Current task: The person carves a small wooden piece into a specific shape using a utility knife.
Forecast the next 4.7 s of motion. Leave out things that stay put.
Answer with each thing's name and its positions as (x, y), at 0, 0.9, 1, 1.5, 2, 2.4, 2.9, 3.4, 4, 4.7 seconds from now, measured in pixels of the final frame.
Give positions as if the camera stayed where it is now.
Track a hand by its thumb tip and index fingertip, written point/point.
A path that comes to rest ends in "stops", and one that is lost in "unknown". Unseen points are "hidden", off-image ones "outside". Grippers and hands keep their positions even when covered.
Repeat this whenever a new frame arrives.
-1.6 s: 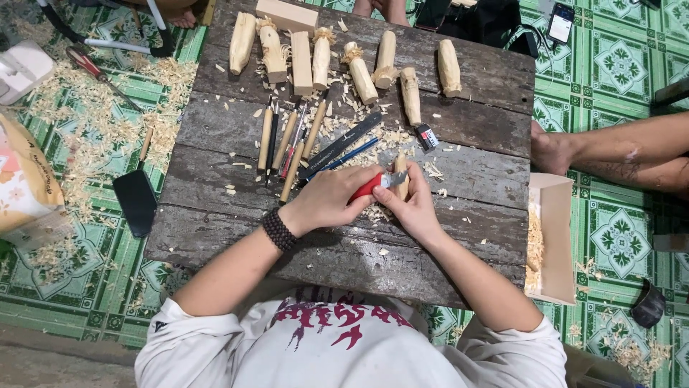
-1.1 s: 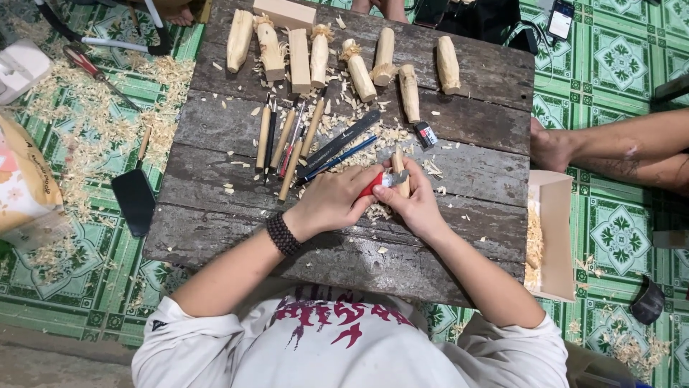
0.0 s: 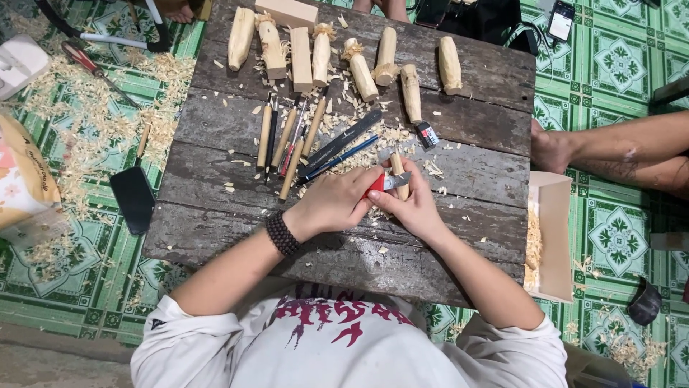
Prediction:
red utility knife: (380, 183) (379, 179) (378, 177) (379, 180) (376, 183) (378, 179) (377, 177) (376, 185) (375, 176) (374, 170)
left hand: (366, 195)/(383, 170) (367, 193)/(380, 165) (366, 192)/(380, 163) (365, 194)/(382, 165) (364, 195)/(382, 168) (368, 192)/(380, 164) (368, 190)/(379, 162) (367, 196)/(382, 171) (368, 190)/(378, 161) (370, 186)/(376, 155)
right hand: (368, 192)/(384, 160) (368, 186)/(385, 159) (369, 188)/(385, 162) (369, 187)/(389, 151) (366, 189)/(390, 148) (371, 186)/(387, 158) (368, 184)/(384, 162) (373, 189)/(390, 151) (374, 182)/(384, 163) (379, 177)/(384, 171)

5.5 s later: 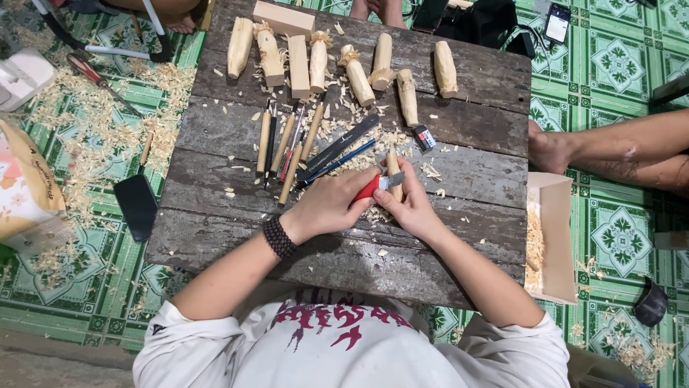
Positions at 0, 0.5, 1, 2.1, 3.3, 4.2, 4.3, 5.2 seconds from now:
left hand: (369, 197)/(377, 177) (369, 191)/(377, 160) (366, 197)/(376, 169) (365, 200)/(381, 172) (370, 202)/(379, 176) (368, 201)/(380, 170) (369, 198)/(379, 167) (368, 200)/(377, 164)

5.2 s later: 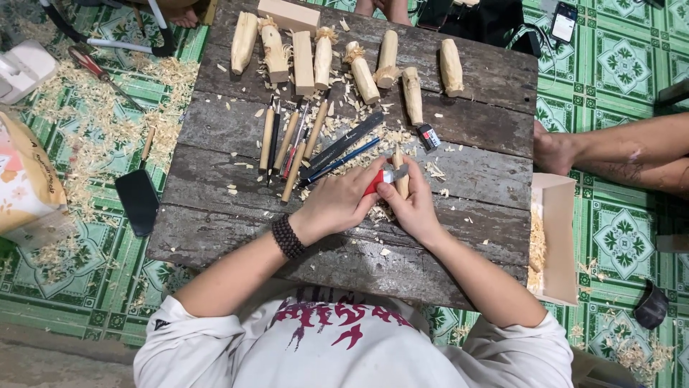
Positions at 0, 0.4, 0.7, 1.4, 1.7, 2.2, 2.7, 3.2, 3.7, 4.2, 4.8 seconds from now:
left hand: (373, 196)/(383, 159) (374, 192)/(383, 151) (375, 186)/(383, 146) (373, 192)/(384, 154) (372, 189)/(382, 151) (370, 195)/(385, 161) (373, 188)/(380, 153) (371, 190)/(381, 156) (367, 196)/(371, 172) (369, 194)/(378, 175) (369, 187)/(378, 165)
right hand: (375, 183)/(389, 155) (377, 178)/(390, 159) (379, 174)/(389, 159) (374, 184)/(391, 156) (372, 178)/(387, 157) (372, 185)/(387, 155) (374, 178)/(386, 163) (377, 177)/(384, 164) (368, 197)/(383, 152) (371, 194)/(384, 153) (373, 180)/(382, 163)

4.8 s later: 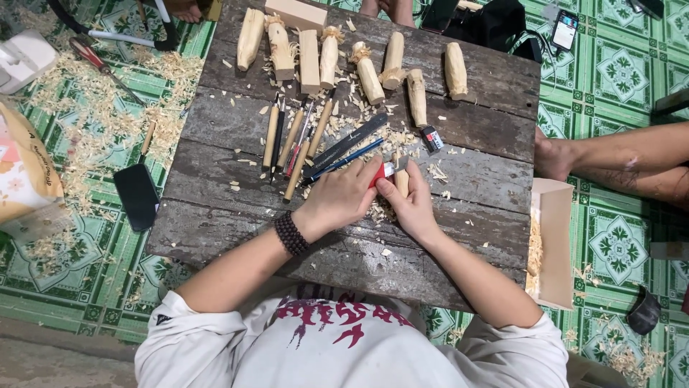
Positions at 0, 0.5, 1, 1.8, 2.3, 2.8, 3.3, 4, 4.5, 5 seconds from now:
left hand: (371, 186)/(380, 164) (367, 193)/(383, 174) (371, 190)/(382, 166) (371, 191)/(385, 165) (371, 191)/(387, 160) (370, 196)/(388, 167) (372, 193)/(384, 164) (362, 196)/(369, 175) (361, 190)/(367, 177) (360, 171)/(364, 163)
right hand: (375, 179)/(384, 162) (368, 193)/(383, 158) (373, 185)/(386, 156) (375, 185)/(389, 154) (374, 186)/(390, 157) (371, 193)/(389, 154) (376, 186)/(389, 156) (368, 194)/(388, 156) (369, 190)/(387, 158) (375, 176)/(382, 175)

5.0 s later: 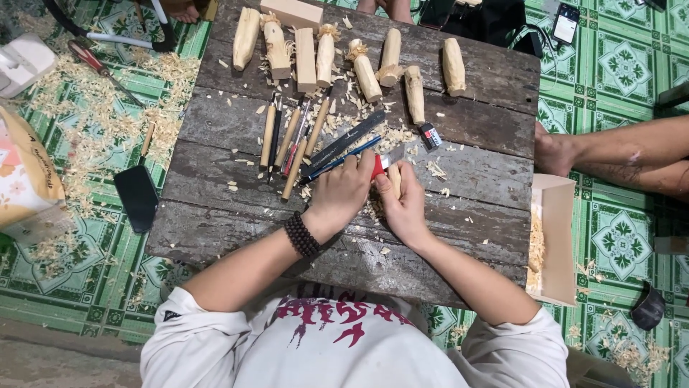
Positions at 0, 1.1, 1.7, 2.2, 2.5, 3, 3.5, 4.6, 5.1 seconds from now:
red utility knife: (381, 163) (380, 180) (373, 163) (380, 182) (380, 180) (380, 172) (379, 163) (381, 169) (379, 162)
left hand: (359, 171)/(362, 162) (357, 189)/(362, 179) (355, 179)/(360, 159) (356, 196)/(363, 177) (352, 196)/(361, 178) (353, 189)/(360, 175) (358, 166)/(360, 163) (356, 176)/(361, 173) (357, 166)/(360, 161)
right hand: (373, 176)/(381, 174) (365, 188)/(388, 153) (379, 171)/(381, 166) (362, 198)/(382, 154) (363, 193)/(382, 159) (360, 185)/(375, 167) (369, 177)/(379, 175) (367, 183)/(379, 163) (372, 175)/(379, 173)

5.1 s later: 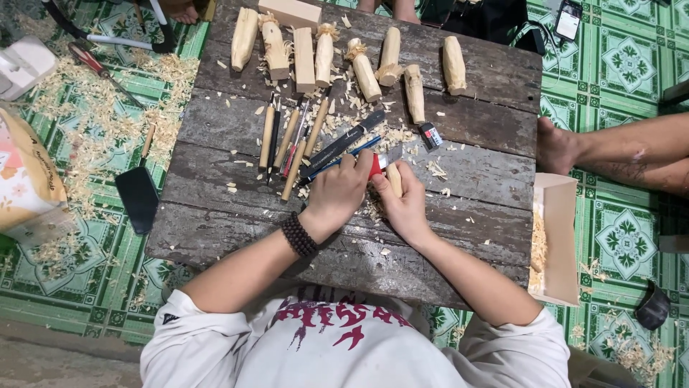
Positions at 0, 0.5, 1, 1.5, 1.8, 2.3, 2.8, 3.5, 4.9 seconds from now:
red utility knife: (379, 163) (381, 176) (379, 160) (383, 181) (382, 171) (384, 178) (387, 169) (382, 168) (381, 176)
left hand: (357, 167)/(360, 161) (353, 181)/(362, 171) (355, 170)/(361, 160) (358, 190)/(366, 174) (357, 184)/(363, 171) (357, 189)/(369, 171) (361, 174)/(367, 171) (356, 181)/(365, 165) (355, 184)/(362, 173)
right hand: (371, 175)/(379, 174) (369, 188)/(389, 155) (372, 175)/(378, 171) (368, 197)/(385, 157) (373, 182)/(383, 165) (367, 191)/(387, 159) (371, 182)/(383, 164) (365, 191)/(382, 164) (367, 184)/(386, 164)

